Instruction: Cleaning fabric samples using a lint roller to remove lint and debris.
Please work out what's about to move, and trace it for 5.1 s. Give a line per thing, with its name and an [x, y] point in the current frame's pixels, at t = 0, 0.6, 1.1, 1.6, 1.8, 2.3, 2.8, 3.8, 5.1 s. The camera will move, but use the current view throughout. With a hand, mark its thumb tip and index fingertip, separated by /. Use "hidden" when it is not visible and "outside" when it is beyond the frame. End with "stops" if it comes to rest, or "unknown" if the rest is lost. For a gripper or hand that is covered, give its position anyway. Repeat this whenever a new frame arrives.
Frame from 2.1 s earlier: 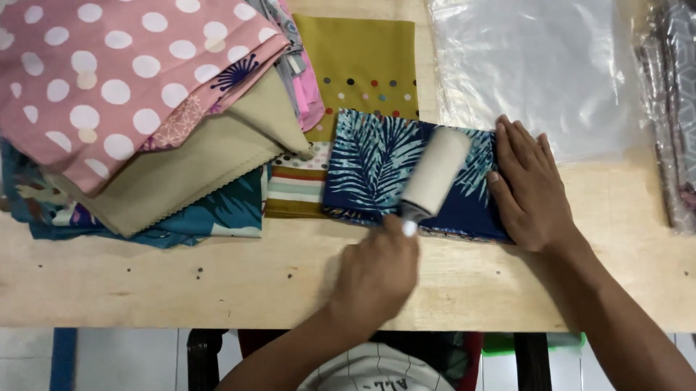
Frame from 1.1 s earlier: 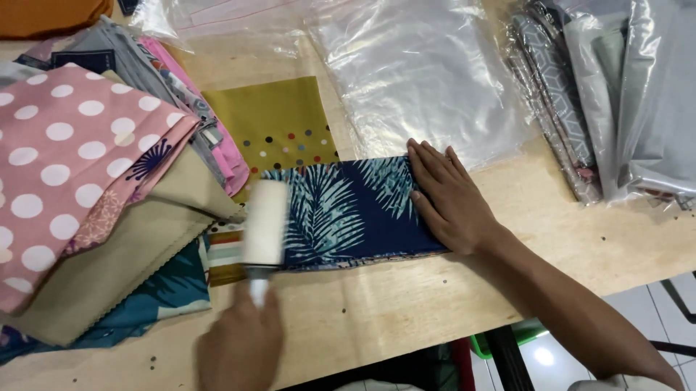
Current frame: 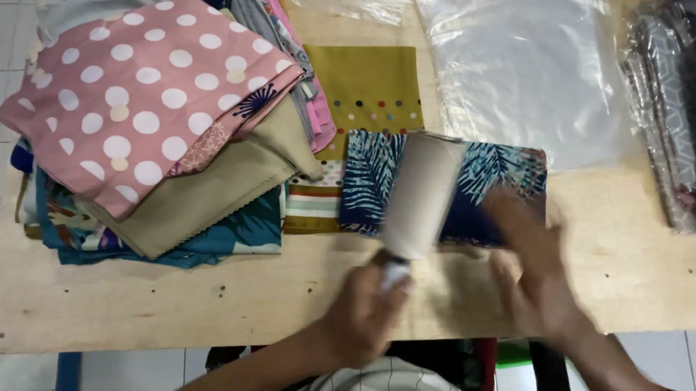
white lint roller: [415, 212] [593, 258] [448, 192] [523, 196] [458, 211] [497, 214] [507, 202] [471, 207] [533, 185]
left hand: [413, 281]/[420, 270] [399, 219]/[415, 203] [395, 190]/[377, 114] [384, 193]/[366, 117] [386, 196]/[366, 118] [389, 198]/[369, 117] [385, 194]/[366, 121] [389, 194]/[373, 120] [390, 194]/[374, 121]
right hand: [500, 259]/[489, 205] [549, 280]/[550, 262] [456, 228]/[471, 201] [518, 226]/[537, 218] [453, 253]/[479, 230] [486, 263]/[501, 239] [506, 235]/[536, 242] [471, 256]/[490, 238] [514, 242]/[549, 219]

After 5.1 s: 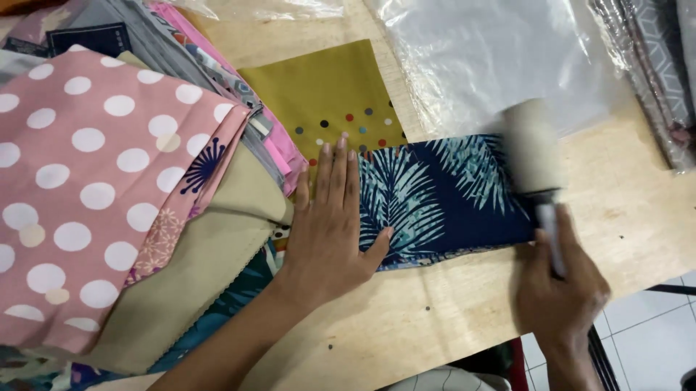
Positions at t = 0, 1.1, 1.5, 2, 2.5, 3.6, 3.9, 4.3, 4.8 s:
white lint roller: [538, 172] [459, 208] [510, 184] [472, 205] [536, 177] [491, 200] [541, 176] [521, 179] [536, 176]
right hand: [532, 236]/[564, 206] [499, 264]/[499, 238] [532, 253]/[551, 232] [501, 268]/[516, 245] [553, 262]/[574, 240] [531, 262]/[543, 237] [555, 245]/[572, 224] [543, 245]/[556, 226] [560, 245]/[567, 231]

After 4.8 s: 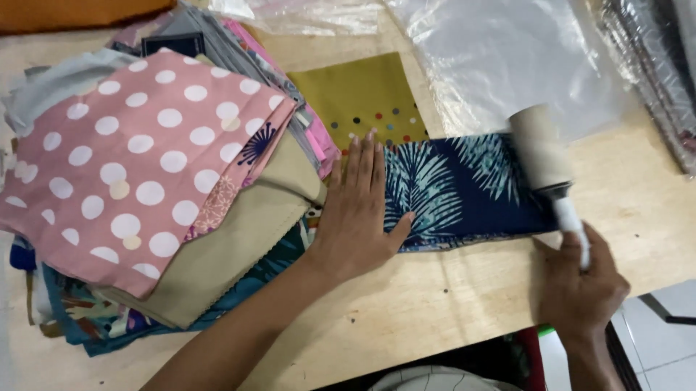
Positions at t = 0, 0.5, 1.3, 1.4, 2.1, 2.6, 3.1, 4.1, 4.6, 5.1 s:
white lint roller: [549, 172] [565, 167] [522, 26] [524, 25] [520, 17] [515, 31] [524, 45] [443, 143] [426, 145] [426, 202]
left hand: [416, 212]/[381, 144] [416, 215]/[381, 145] [402, 195]/[390, 144] [404, 192]/[391, 140] [399, 184]/[386, 130] [407, 202]/[391, 146] [438, 250]/[447, 207] [428, 230]/[442, 209] [429, 233]/[440, 208] [331, 170]/[337, 139]
right hand: [573, 234]/[580, 223] [586, 233]/[595, 222] [555, 70]/[568, 46] [559, 66]/[573, 45] [550, 61]/[560, 33] [567, 66]/[566, 47] [563, 80]/[572, 64] [483, 149]/[478, 123] [469, 160]/[466, 127] [463, 201]/[459, 178]

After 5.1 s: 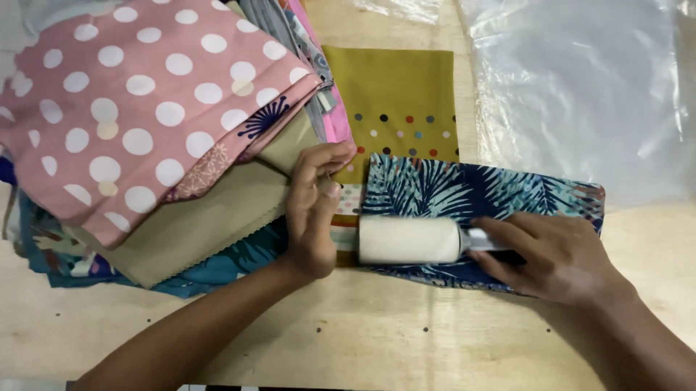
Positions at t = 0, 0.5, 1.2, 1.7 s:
white lint roller: [433, 240] [449, 272] [496, 200] [515, 202]
left hand: [331, 186]/[350, 150] [351, 184]/[368, 155] [375, 190]/[394, 153] [383, 188]/[402, 157]
right hand: [474, 253]/[477, 226] [489, 278]/[498, 254] [528, 229]/[555, 211] [547, 233]/[572, 214]

